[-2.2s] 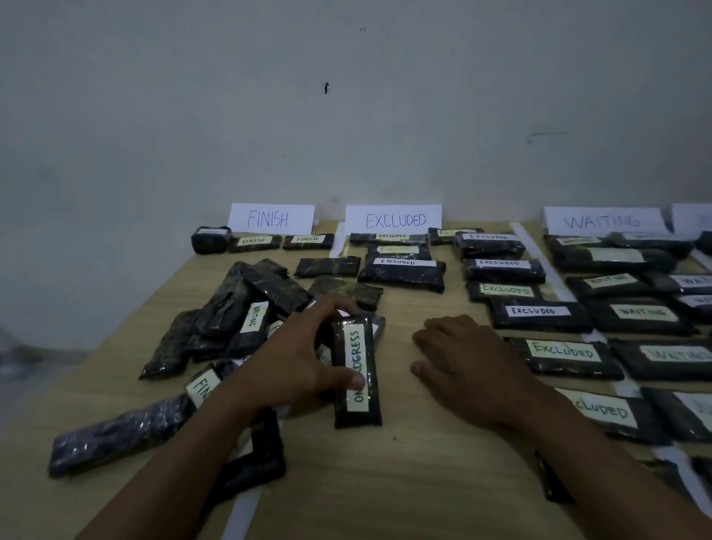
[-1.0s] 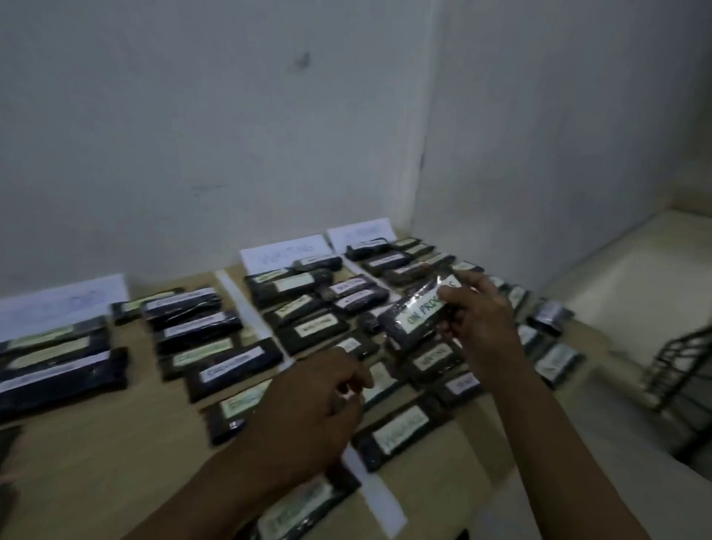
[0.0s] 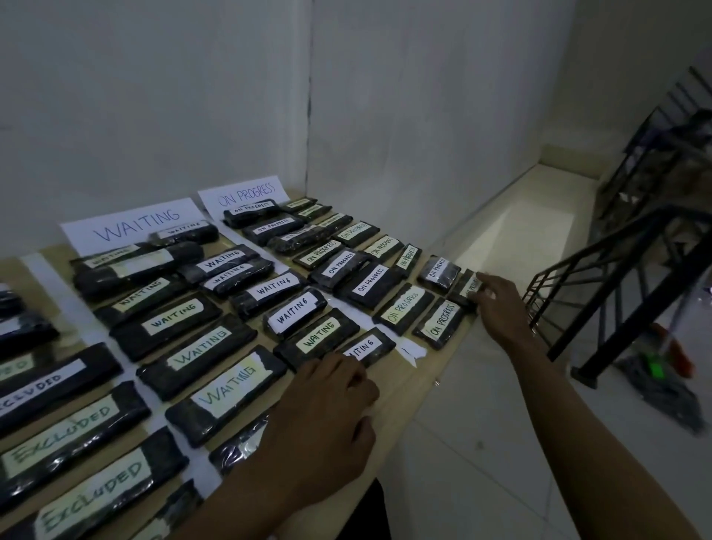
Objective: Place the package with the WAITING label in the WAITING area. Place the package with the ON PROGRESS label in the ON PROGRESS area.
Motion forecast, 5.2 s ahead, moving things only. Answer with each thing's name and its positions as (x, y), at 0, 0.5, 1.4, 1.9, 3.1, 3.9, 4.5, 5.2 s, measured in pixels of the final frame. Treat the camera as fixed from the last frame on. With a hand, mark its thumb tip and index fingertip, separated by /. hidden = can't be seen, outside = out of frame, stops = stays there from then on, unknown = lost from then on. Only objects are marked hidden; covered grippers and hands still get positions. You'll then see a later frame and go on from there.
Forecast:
left hand: (369, 417)/(370, 409) (343, 399)/(354, 385) outside outside unknown
right hand: (473, 292)/(477, 275) (379, 299)/(380, 290) outside outside outside outside outside outside

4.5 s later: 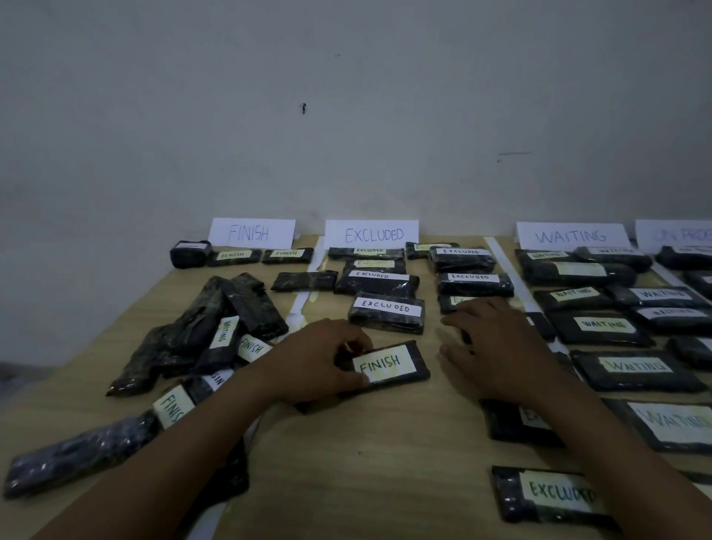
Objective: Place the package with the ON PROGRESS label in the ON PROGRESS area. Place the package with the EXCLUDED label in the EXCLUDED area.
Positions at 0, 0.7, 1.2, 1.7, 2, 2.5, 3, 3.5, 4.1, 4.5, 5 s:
flat black FINISH package: (384, 365) (246, 224) (288, 266) (284, 271) stops
slim black FINISH package: (304, 282) (304, 282) (304, 282) (304, 282) (304, 282) (307, 261) (317, 267) (218, 241) (221, 271) (227, 269) (230, 273)
left hand: (373, 377)/(374, 343) (237, 253)/(231, 235) (275, 272)/(286, 255) (262, 277)/(283, 258) (285, 276)/(294, 255) (305, 243)/(313, 248) (308, 249)/(308, 240) (204, 248)/(198, 228) (205, 272)/(195, 262) (223, 270)/(228, 278) (231, 265)/(229, 276)
right hand: (438, 341)/(436, 312) (408, 340)/(415, 300) (407, 340)/(410, 306) stops

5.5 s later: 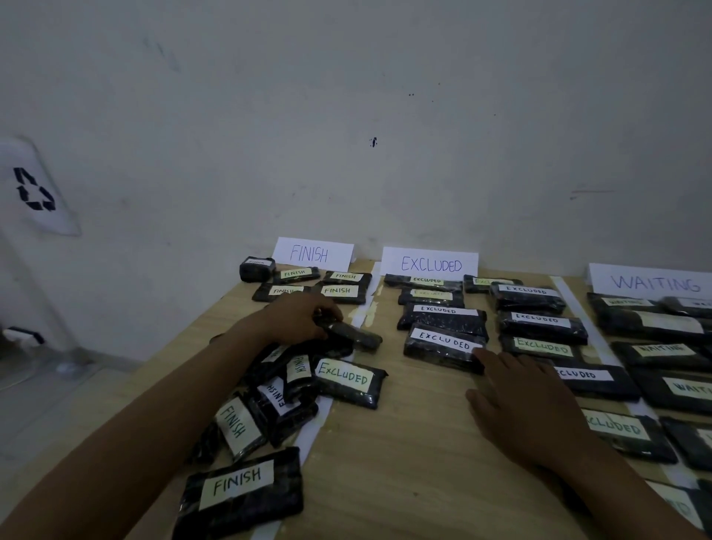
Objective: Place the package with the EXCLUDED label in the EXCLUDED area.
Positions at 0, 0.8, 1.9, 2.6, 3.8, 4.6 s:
narrow black FINISH package: (349, 332) (324, 265) hidden hidden (238, 316) (238, 316)
long rounded black EXCLUDED package: (260, 335) (260, 335) (260, 335) (277, 290) (458, 398) (451, 388)
left hand: (326, 332)/(343, 317) (302, 273)/(303, 269) (279, 316)/(268, 312) (273, 265)/(301, 282) (438, 363)/(442, 351) (347, 401)/(366, 354)
right hand: (466, 379)/(471, 339) (466, 379)/(470, 338) (463, 379)/(469, 336) (463, 378)/(466, 336) (487, 364)/(488, 351) (463, 384)/(465, 344)

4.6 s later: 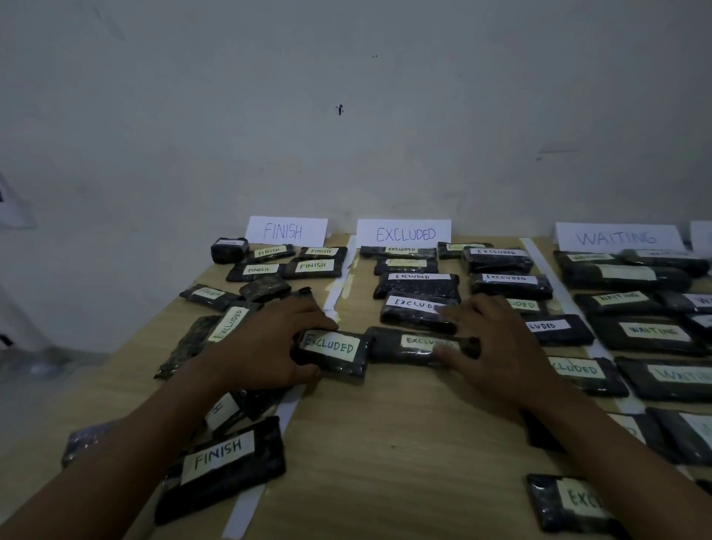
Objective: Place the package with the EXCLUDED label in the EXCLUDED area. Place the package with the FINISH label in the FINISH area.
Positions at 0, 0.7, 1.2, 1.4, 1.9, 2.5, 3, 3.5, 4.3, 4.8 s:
black FINISH package with orange sticker: (302, 310) (302, 310) (302, 310) (302, 310) (302, 310) (302, 310) (310, 310) (306, 265) (323, 292) (323, 292)
black package with green EXCLUDED lettering: (332, 351) (458, 411) (443, 406) stops
left hand: (323, 368)/(340, 322) (457, 434)/(457, 374) (426, 427)/(421, 377) (425, 432)/(417, 377) (289, 383)/(318, 343) (293, 312)/(298, 303) (335, 316)/(328, 302) (274, 231)/(290, 240) (269, 288)/(259, 275) (243, 263)/(252, 272)
right hand: (433, 342)/(435, 305) (485, 322)/(481, 299) (478, 327)/(475, 313) (476, 326)/(475, 317) (478, 332)/(475, 323) (475, 333)/(473, 326) stops

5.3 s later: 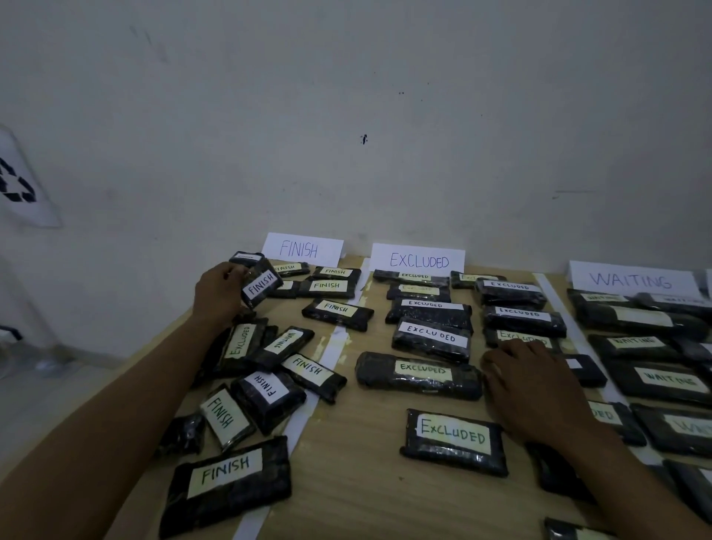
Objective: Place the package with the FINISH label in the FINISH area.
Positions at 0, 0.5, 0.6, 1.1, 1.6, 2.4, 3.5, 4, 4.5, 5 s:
black FINISH package with orange sticker: (337, 313) (337, 313) (337, 313) (332, 310) (311, 308) (307, 302) (324, 303) stops
small black package with white FINISH label: (259, 285) (249, 306) (249, 306) (249, 306) (249, 306) (253, 305) (263, 305) stops
black WAITING package: (283, 346) (283, 346) (283, 346) (283, 346) (283, 346) (283, 346) (390, 336) (412, 439) (571, 457) outside
left hand: (239, 266)/(246, 275) (245, 274)/(243, 277) (285, 281)/(284, 276) (329, 310)/(333, 299) (246, 295)/(250, 289) (243, 295)/(252, 292) (321, 311)/(327, 310) (335, 333)/(337, 332) (463, 384)/(467, 383) outside
right hand: (488, 369)/(488, 364) (490, 370)/(488, 368) (491, 372)/(491, 370) (489, 358)/(483, 351) (386, 328)/(386, 327) (308, 318)/(283, 297) (388, 339)/(389, 325) (421, 434)/(443, 401) (583, 459)/(623, 419) outside

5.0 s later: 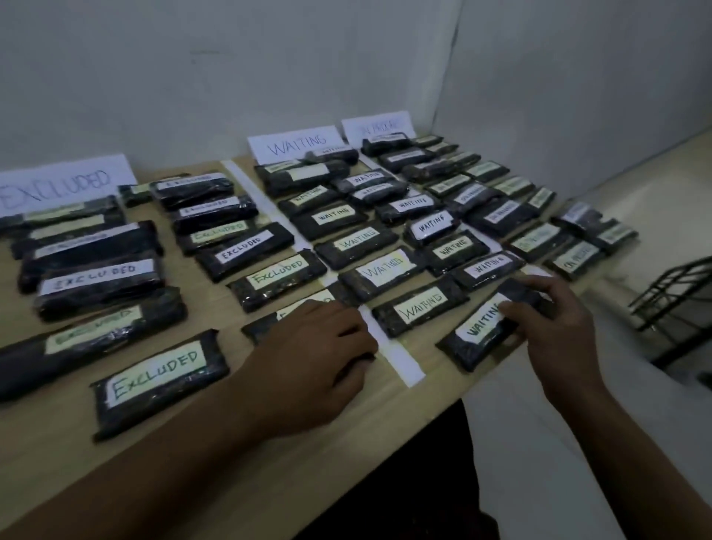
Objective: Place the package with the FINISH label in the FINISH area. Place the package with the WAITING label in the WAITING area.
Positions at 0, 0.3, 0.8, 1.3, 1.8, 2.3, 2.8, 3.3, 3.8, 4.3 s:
black WAITING package: (489, 322) (473, 329) (461, 329) hidden hidden hidden hidden hidden hidden hidden
left hand: (368, 356)/(368, 360) (365, 357)/(368, 360) (369, 343)/(376, 336) outside outside outside outside outside outside outside
right hand: (499, 299)/(511, 281) (467, 322)/(475, 287) (439, 307)/(439, 288) (18, 390)/(21, 376) outside outside outside outside outside outside

